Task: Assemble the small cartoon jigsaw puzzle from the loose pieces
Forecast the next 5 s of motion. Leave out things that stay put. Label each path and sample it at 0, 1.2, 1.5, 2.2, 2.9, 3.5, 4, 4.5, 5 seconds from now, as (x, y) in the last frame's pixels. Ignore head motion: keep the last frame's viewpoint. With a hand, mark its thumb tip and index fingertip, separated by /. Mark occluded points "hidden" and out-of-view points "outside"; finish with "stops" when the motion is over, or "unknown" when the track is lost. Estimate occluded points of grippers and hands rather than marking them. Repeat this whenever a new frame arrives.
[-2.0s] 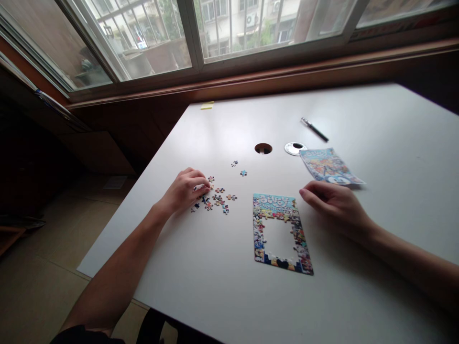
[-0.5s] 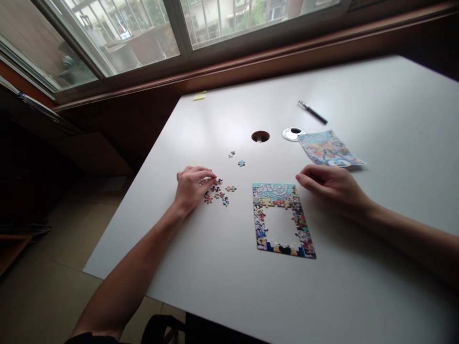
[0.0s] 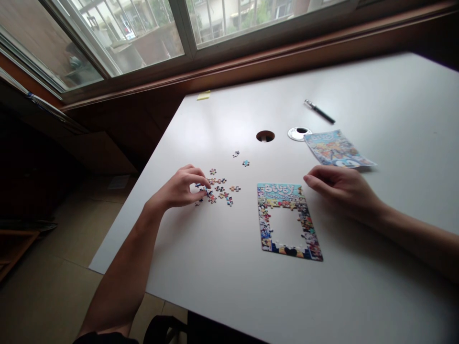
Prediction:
left hand: (205, 192)/(213, 191) (212, 202)/(216, 201) (215, 207)/(208, 200) (200, 184)/(204, 187) (212, 183)/(214, 179) (195, 169)/(198, 170) (192, 175)/(200, 176) (203, 179)/(209, 179) (221, 196)/(234, 196)

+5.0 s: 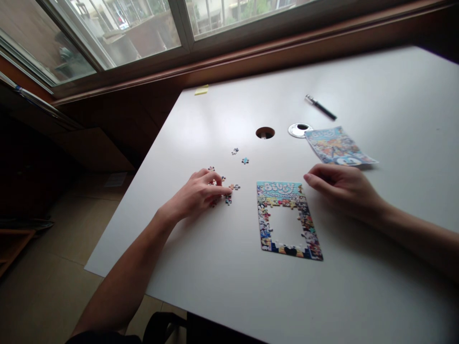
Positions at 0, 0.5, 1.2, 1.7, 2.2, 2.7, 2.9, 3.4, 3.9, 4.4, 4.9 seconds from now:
small yellow multicolored jigsaw piece: (223, 191) (224, 189) (270, 217) (270, 217) (270, 216) (268, 213) (267, 211) (273, 209) stops
left hand: (220, 195)/(232, 195) (226, 192)/(226, 191) (268, 229)/(265, 215) (269, 229)/(265, 216) (270, 227)/(267, 213) (256, 217)/(264, 216) (258, 220)/(270, 216) (259, 223)/(274, 213) (258, 223)/(273, 212) stops
right hand: (304, 178)/(312, 187) (304, 178)/(310, 187) (282, 220)/(283, 220) (280, 217)/(282, 218) (281, 217)/(282, 218) (288, 203)/(287, 205) (285, 206)/(285, 208) (283, 208)/(283, 210) (283, 209)/(285, 211) (289, 208)/(280, 212) (296, 204)/(287, 207)

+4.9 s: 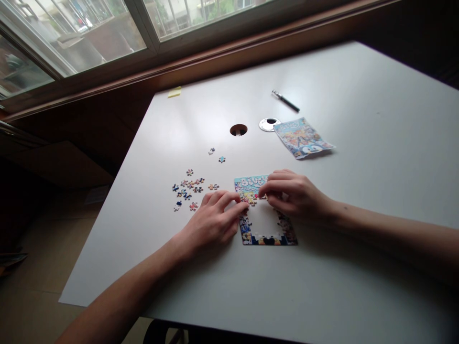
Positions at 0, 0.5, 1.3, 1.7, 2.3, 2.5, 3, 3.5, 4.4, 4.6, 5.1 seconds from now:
left hand: (236, 218)/(250, 206) (237, 218)/(251, 206) (244, 222)/(251, 206) (245, 226)/(251, 206) (243, 225)/(251, 205) (242, 225)/(252, 204) (249, 234)/(252, 200) (249, 234)/(251, 199) (244, 229)/(252, 203) (243, 229)/(246, 211) (236, 223)/(228, 231)
right hand: (270, 195)/(263, 199) (266, 198)/(254, 204) (267, 198)/(254, 205) (265, 201)/(256, 205) (264, 201)/(256, 206) (265, 200)/(255, 205) (267, 199)/(256, 203) (270, 197)/(260, 201) (268, 199)/(260, 201) (268, 198)/(261, 201) (271, 191)/(267, 194)

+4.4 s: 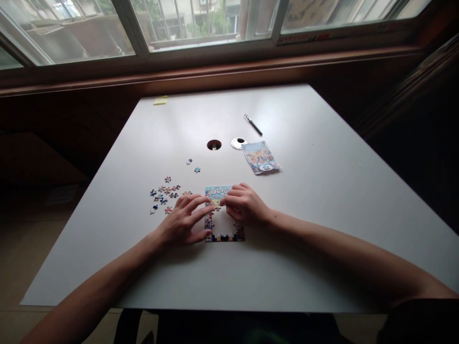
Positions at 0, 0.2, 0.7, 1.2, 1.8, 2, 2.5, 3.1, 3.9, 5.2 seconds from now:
left hand: (209, 230)/(216, 209) (208, 230)/(211, 215) (202, 225)/(195, 231) (200, 227)/(190, 234) (204, 230)/(193, 235) (204, 231)/(193, 234) (204, 232)/(193, 235) (199, 225)/(192, 228) (170, 191)/(175, 190) (168, 193)/(170, 192)
right hand: (229, 206)/(223, 208) (229, 206)/(224, 208) (232, 200)/(228, 202) (243, 202)/(245, 202) (242, 207)/(252, 210) stops

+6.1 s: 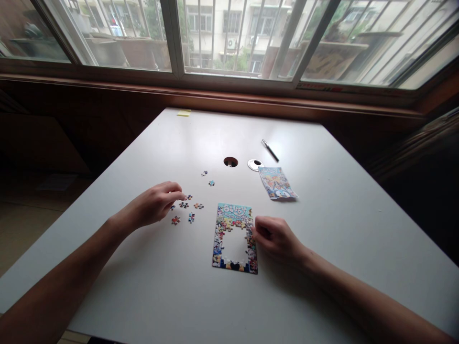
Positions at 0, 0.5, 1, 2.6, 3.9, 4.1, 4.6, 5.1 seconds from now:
small red-orange jigsaw piece: (176, 220) (176, 220) (176, 220) (176, 213) (180, 202) stops
left hand: (173, 198)/(186, 202) (180, 201)/(183, 205) (175, 217)/(174, 213) (174, 213)/(176, 215) (181, 206)/(177, 209) (181, 208)/(173, 210) (180, 210)/(176, 209) (180, 208)/(182, 205)

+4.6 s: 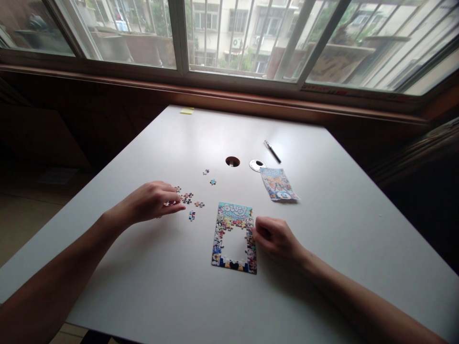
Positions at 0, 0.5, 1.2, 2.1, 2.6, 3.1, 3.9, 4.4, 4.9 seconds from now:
small red-orange jigsaw piece: (181, 202) (181, 201) (183, 197) (184, 195) (188, 201) (182, 206) (181, 212) stops
left hand: (181, 208)/(177, 207) (181, 205)/(183, 203) (176, 200)/(187, 199) (174, 195)/(190, 193) (186, 208)/(193, 192) (179, 210)/(183, 211) (171, 196)/(174, 196) (171, 191)/(173, 193) (165, 188)/(170, 190)

